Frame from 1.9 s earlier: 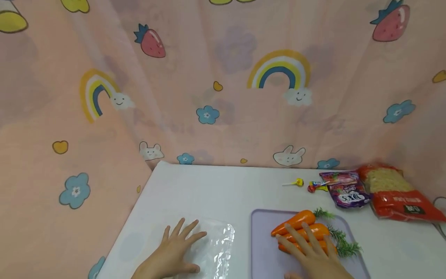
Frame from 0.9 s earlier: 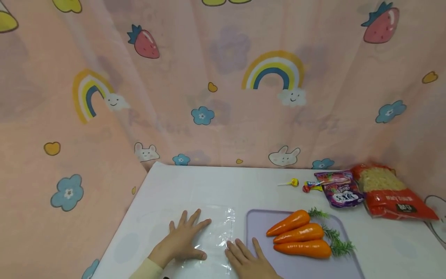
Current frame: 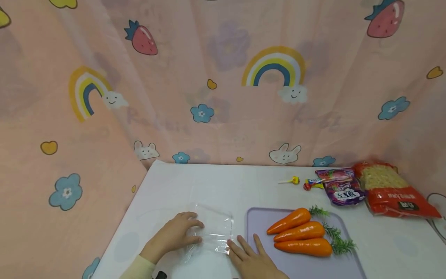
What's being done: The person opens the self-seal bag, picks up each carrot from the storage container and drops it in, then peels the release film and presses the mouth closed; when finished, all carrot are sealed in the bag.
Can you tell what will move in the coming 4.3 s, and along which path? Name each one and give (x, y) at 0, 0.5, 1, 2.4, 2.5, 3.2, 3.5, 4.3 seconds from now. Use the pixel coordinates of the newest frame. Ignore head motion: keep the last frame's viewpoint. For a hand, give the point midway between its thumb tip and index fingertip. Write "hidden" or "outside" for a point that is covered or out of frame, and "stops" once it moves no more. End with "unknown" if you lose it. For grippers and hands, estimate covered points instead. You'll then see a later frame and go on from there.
orange toy carrot: (292, 220) (292, 220) (292, 220) (292, 220) (292, 220) (291, 220) (292, 219) (280, 215)
left hand: (203, 235) (205, 233) (206, 235) (214, 232) stops
right hand: (227, 269) (226, 257) (228, 251) (233, 247) (238, 247) (300, 213) (301, 214) (293, 216)

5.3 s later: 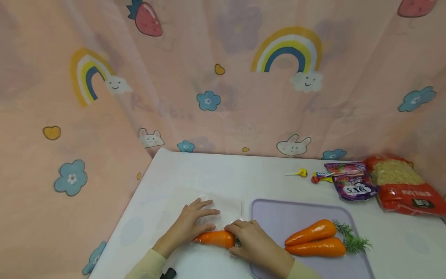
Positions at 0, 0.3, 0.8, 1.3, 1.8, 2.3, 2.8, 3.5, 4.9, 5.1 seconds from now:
orange toy carrot: (217, 239) (217, 234) (210, 233) (192, 237) stops
orange toy carrot: (313, 232) (313, 232) (313, 232) (313, 232) (313, 232) (313, 232) (311, 229) (311, 231) (238, 228) (229, 228)
right hand: (229, 241) (244, 242) (235, 241) (220, 245) (240, 237) (322, 220) (331, 227) (325, 228) (250, 229) (242, 230)

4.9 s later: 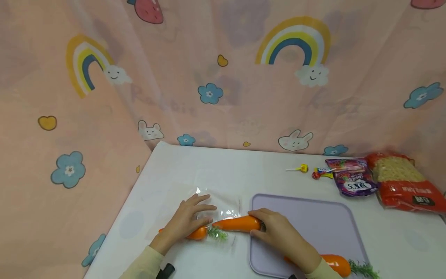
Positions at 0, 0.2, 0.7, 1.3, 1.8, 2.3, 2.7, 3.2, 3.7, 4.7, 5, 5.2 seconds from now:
orange toy carrot: (240, 224) (231, 224) (219, 222) (217, 218) (204, 216) (197, 215) stops
orange toy carrot: (328, 264) (328, 264) (328, 264) (328, 264) (328, 264) (328, 264) (328, 264) (328, 264) (328, 264) (337, 264) (311, 242) (288, 229)
right hand: (250, 224) (242, 225) (234, 225) (248, 229) (231, 224) (224, 223) (223, 223) (220, 222) (274, 235) (346, 272) (319, 250) (294, 233)

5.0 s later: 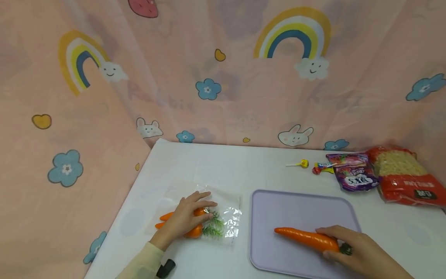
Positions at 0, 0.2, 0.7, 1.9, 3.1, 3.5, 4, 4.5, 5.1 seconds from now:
orange toy carrot: (310, 239) (286, 226) (240, 206) (219, 203) (199, 203) (185, 199) (178, 196) stops
left hand: (215, 213) (215, 213) (216, 212) (215, 210) (215, 210) (216, 209) (215, 209) (219, 192) (230, 196)
right hand: (319, 245) (294, 229) (247, 213) (238, 206) (227, 204) (221, 207) (215, 207) (241, 222) (242, 243)

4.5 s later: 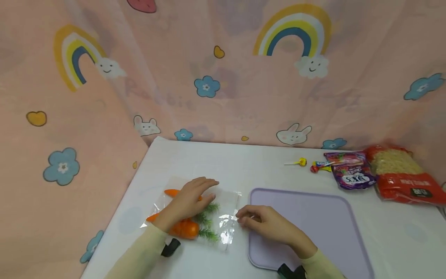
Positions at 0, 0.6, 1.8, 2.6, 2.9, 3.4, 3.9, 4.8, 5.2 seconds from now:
clear plastic self-seal bag: (200, 217) (202, 214) (227, 191) (229, 194) (230, 196) (233, 197) (233, 200) stops
orange toy carrot: (183, 229) (183, 229) (213, 207) (219, 209) (222, 209) stops
left hand: (218, 191) (228, 195) (224, 166) (236, 165) (234, 167) (235, 170) (236, 173) (236, 175) (237, 177)
right hand: (240, 220) (241, 241) (233, 197) (239, 168) (236, 167) (237, 169) (241, 171) stops

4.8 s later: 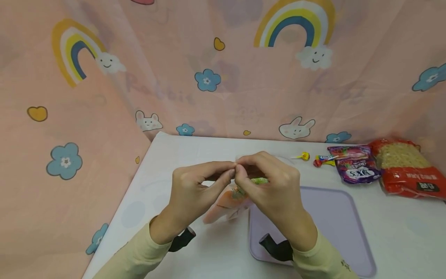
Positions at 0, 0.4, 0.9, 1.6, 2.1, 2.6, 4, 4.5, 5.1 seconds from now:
clear plastic self-seal bag: (231, 195) (233, 196) (233, 196) (232, 200) (232, 202) (232, 204) (233, 200) (232, 202) (232, 206)
orange toy carrot: (222, 205) (223, 205) (223, 204) (223, 208) (223, 211) (224, 210) (224, 210) (224, 211) (223, 215)
left hand: (235, 170) (237, 171) (235, 172) (235, 177) (235, 178) (238, 181) (234, 176) (235, 178) (234, 182)
right hand: (240, 166) (243, 167) (240, 169) (241, 173) (237, 176) (242, 179) (241, 173) (239, 175) (239, 179)

